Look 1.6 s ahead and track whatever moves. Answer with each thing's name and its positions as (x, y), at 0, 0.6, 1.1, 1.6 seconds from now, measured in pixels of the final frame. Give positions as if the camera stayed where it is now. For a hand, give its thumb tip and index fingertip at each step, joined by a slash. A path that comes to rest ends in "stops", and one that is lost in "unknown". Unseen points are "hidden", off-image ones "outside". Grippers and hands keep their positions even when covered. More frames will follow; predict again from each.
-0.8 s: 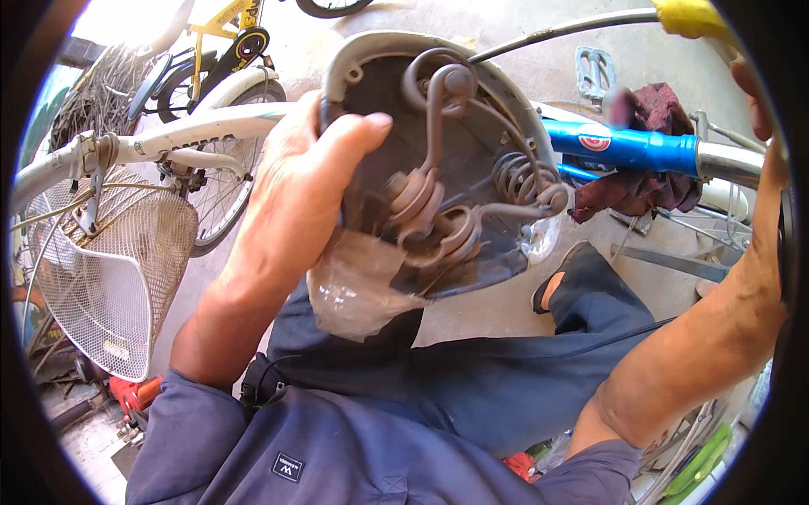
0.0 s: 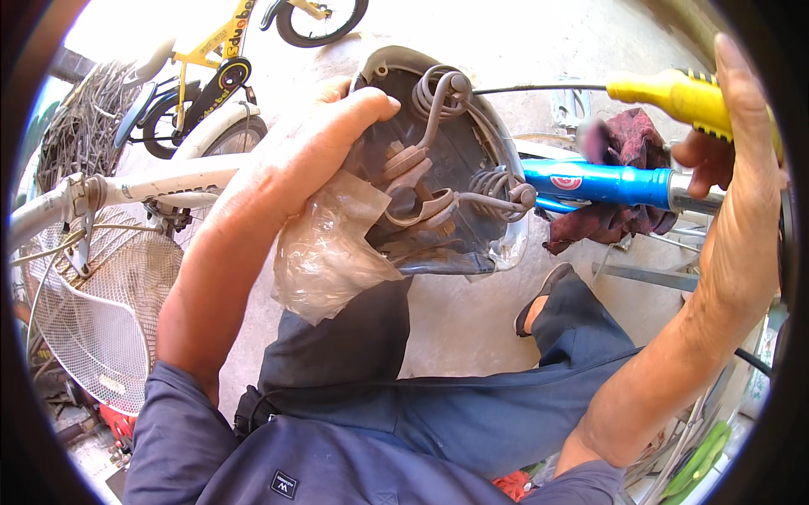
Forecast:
bicycle saddle with springs and plastic wrap: (423, 174) (413, 167) (423, 187) (427, 194)
yellow-handled screwdriver: hidden (630, 119) (650, 121) (653, 122)
left hand: (389, 101)/(391, 109) (393, 100)/(389, 101) (369, 175)/(393, 145) (382, 165)/(378, 152)

